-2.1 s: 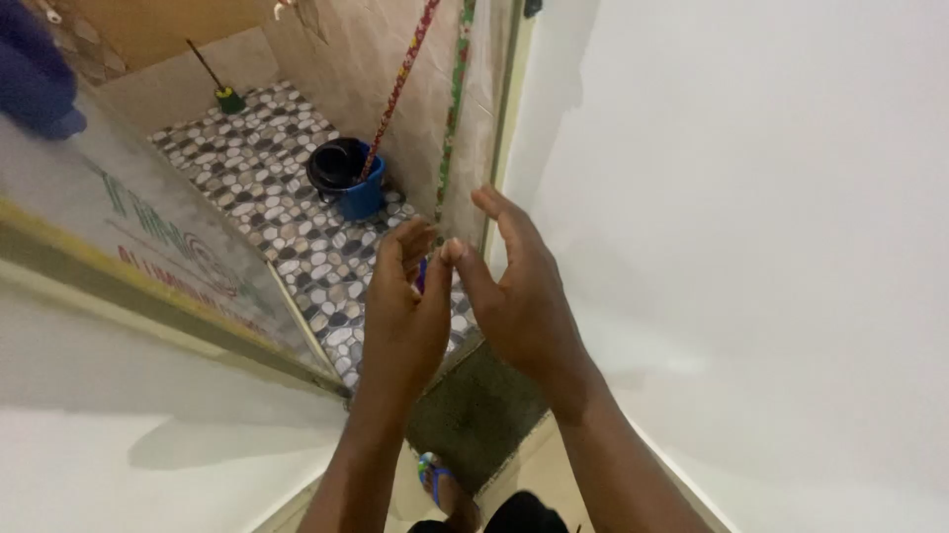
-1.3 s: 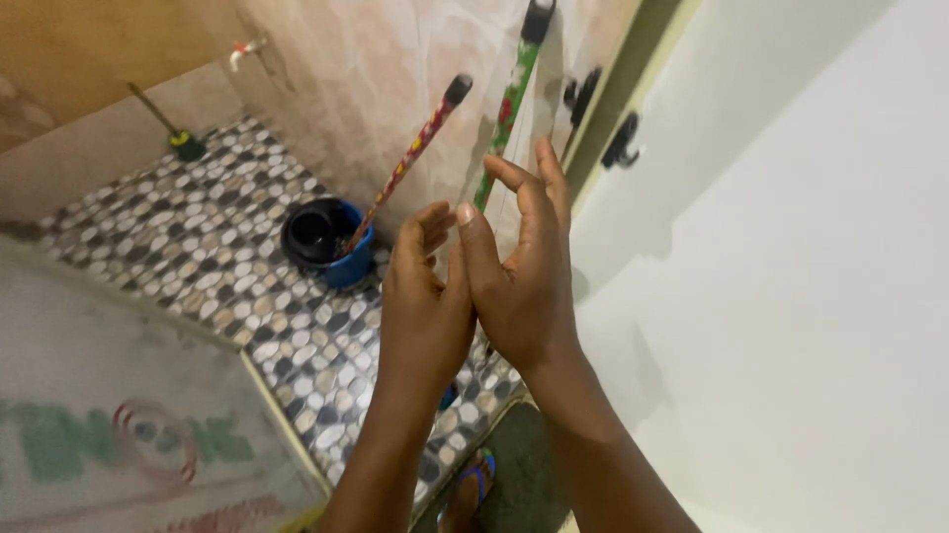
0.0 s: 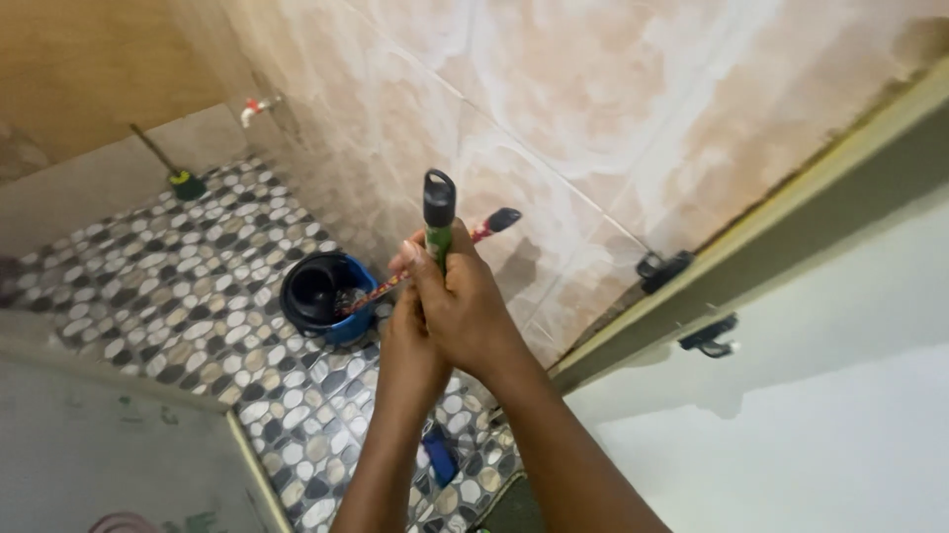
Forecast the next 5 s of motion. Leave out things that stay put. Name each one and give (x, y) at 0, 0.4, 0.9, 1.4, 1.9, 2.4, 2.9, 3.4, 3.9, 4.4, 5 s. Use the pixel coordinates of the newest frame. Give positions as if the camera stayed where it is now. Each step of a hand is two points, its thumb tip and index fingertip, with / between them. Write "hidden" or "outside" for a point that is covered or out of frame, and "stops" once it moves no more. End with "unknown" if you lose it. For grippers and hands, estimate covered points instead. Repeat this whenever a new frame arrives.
green-handled floor brush with blue head: (437, 296) (402, 320) (335, 280) (228, 236) (163, 154) (180, 177) (180, 156) (189, 158) stops
left hand: (450, 297)/(442, 277) (410, 306)/(410, 311) (295, 213)/(306, 220) (118, 117)/(116, 103) (72, 40)/(71, 51) (64, 15)/(66, 15) outside (69, 9)/(84, 10) (66, 3)/outside (67, 11)/(74, 4) (96, 20)/(100, 15)
right hand: (410, 247)/(409, 251) (335, 265)/(351, 283) (169, 128)/(181, 136) outside outside outside outside outside outside outside outside

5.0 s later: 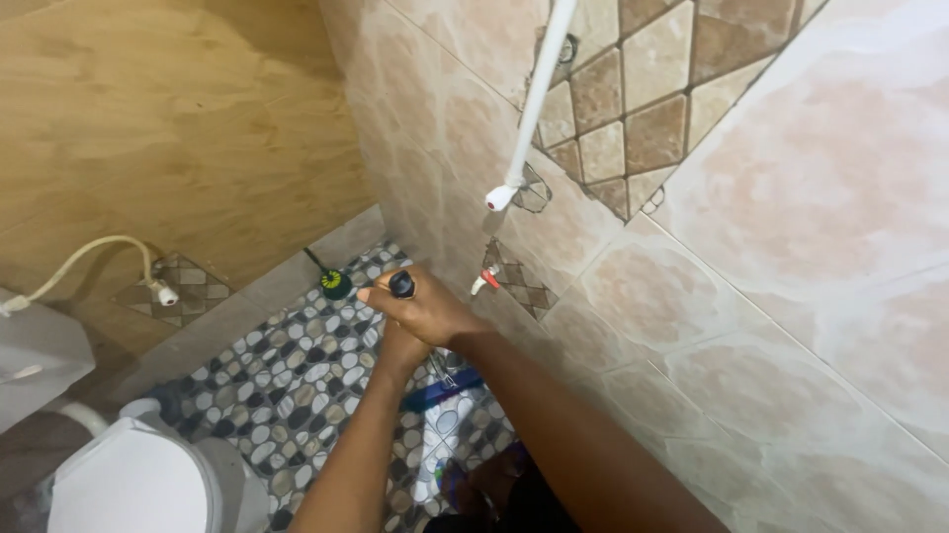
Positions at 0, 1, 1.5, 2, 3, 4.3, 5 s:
green-handled floor brush with blue head: (423, 338) (418, 347) (422, 342) (377, 291) (286, 270) (156, 291) (115, 280)
left hand: (449, 306)/(441, 289) (441, 316)/(430, 295) (434, 302)/(418, 279) (403, 255)/(394, 259) (307, 234)/(311, 235) (197, 270)/(196, 269) (147, 247)/(152, 244)
right hand: (362, 295)/(400, 313) (353, 309)/(393, 325) (359, 302)/(393, 319) (357, 222)/(372, 265) (212, 191)/(253, 221) (108, 266)/(136, 277) (28, 241)/(33, 236)

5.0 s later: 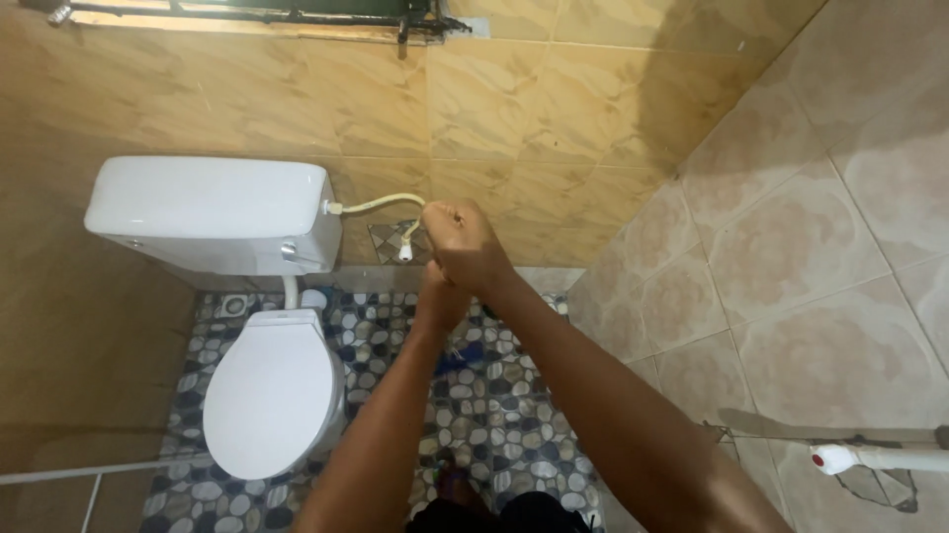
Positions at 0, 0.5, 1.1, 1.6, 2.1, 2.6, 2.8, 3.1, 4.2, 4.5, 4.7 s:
green-handled floor brush with blue head: (448, 289) (417, 289) (417, 273) (453, 290) (555, 290) (591, 275) (586, 263) (597, 265) (581, 257) (593, 256) (607, 263)
green and yellow toilet brush in holder: (501, 300) (501, 300) (501, 300) (501, 300) (501, 300) (501, 300) hidden hidden hidden (467, 324) (470, 327)
left hand: (475, 266)/(476, 262) (455, 278)/(442, 261) (442, 261)/(438, 263) (472, 283)/(468, 267) (590, 273)/(585, 285) (617, 257)/(610, 238) (599, 245)/(587, 241) (614, 250)/(603, 249) (598, 246)/(593, 239) (608, 244)/(604, 233) (627, 253)/(628, 235)
right hand: (433, 237)/(442, 239) (411, 251)/(427, 271) (397, 212)/(419, 235) (445, 244)/(452, 244) (565, 190)/(570, 222) (605, 215)/(605, 236) (619, 204)/(623, 225) (637, 188)/(643, 210) (610, 201)/(617, 224) (610, 216)/(609, 228) (612, 218)/(612, 234)

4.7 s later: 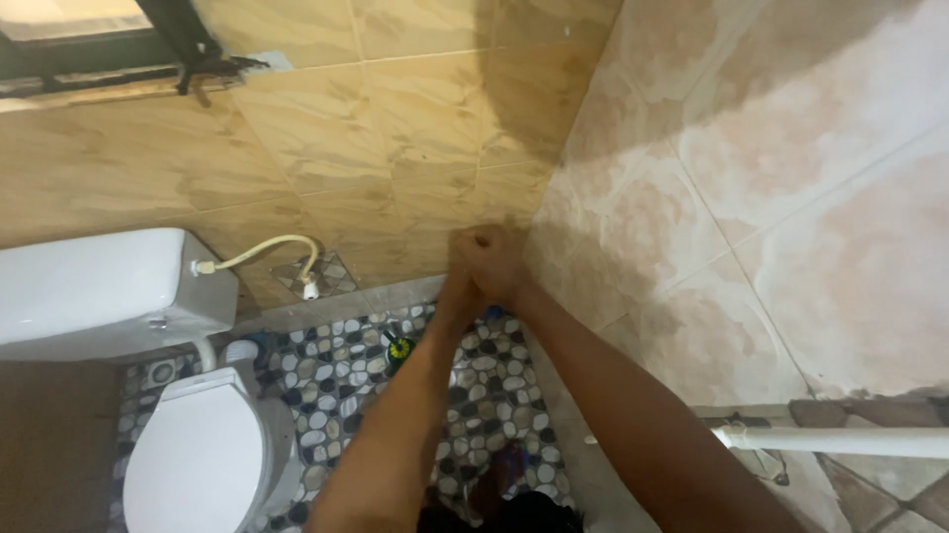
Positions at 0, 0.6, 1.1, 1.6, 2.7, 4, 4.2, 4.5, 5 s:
green-handled floor brush with blue head: (476, 284) (496, 267) (491, 318) (490, 343) (508, 416) (573, 474) (572, 455) (549, 422) (530, 452)
left hand: (500, 268)/(499, 249) (532, 253)/(539, 237) (520, 288)/(532, 276) (528, 327)/(534, 305) (545, 381)/(541, 382) (592, 412)/(590, 412) (608, 417)/(600, 420) (590, 397)/(583, 396) (568, 412)/(556, 419)
right hand: (462, 242)/(469, 257) (501, 191)/(500, 219) (467, 247)/(473, 262) (487, 296)/(490, 304) (518, 356)/(531, 397) (589, 381)/(597, 418) (590, 369)/(597, 410) (567, 367)/(577, 408) (520, 354)/(532, 392)

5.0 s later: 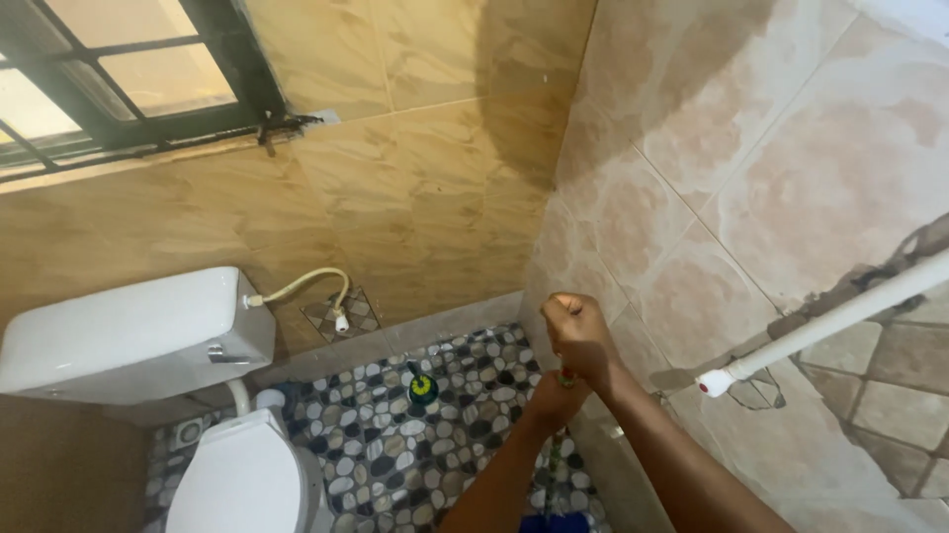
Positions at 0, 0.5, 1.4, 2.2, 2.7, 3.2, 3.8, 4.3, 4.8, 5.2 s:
green-handled floor brush with blue head: (562, 407) (505, 350) (497, 366) (415, 394) (380, 404) (297, 371) (347, 355) (320, 352) (355, 335) (397, 299)
left hand: (591, 383)/(581, 393) (543, 335)/(540, 343) (535, 349)/(531, 356) (449, 367)/(451, 363) (414, 373)/(419, 388) (345, 337)/(343, 349) (382, 330)/(380, 320) (359, 328)/(360, 337) (389, 307)/(390, 302) (421, 275)/(422, 270)
right hand: (544, 304)/(558, 331) (507, 275)/(520, 303) (479, 269)/(487, 300) (366, 302)/(384, 336) (337, 329)/(360, 355) (259, 298)/(278, 324) (277, 303)/(308, 313) (278, 278)/(297, 301) (319, 287)/(346, 299) (365, 244)/(393, 256)

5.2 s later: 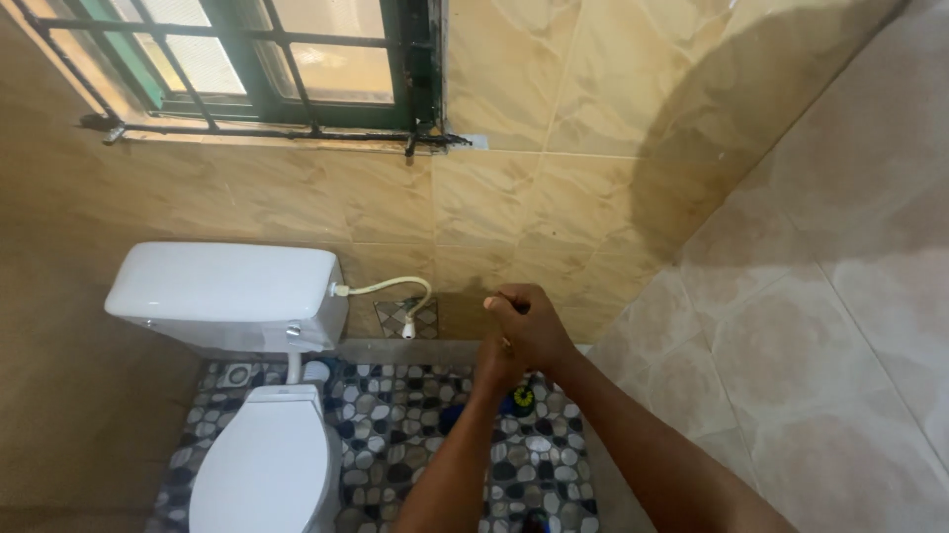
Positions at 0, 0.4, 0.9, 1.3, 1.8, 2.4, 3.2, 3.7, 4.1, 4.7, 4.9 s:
green-handled floor brush with blue head: (497, 360) (461, 341) (419, 384) (399, 388) (335, 379) (333, 365) (376, 384) (347, 369) (374, 377) (357, 387) (372, 387)
left hand: (523, 335)/(523, 327) (486, 320)/(484, 325) (441, 354)/(427, 339) (419, 361)/(419, 373) (380, 367)/(374, 354) (362, 335)/(363, 336) (386, 354)/(391, 368) (367, 330)/(350, 325) (376, 349)/(381, 356) (363, 341)/(353, 342) (367, 355)/(373, 366)
right hand: (488, 301)/(513, 322) (452, 282)/(475, 309) (382, 336)/(407, 346) (347, 319)/(368, 342) (327, 356)/(339, 371) (279, 296)/(295, 318) (310, 316)/(329, 331) (309, 335)/(338, 336) (303, 322)/(332, 331) (309, 359)/(335, 368) (301, 332)/(330, 340)

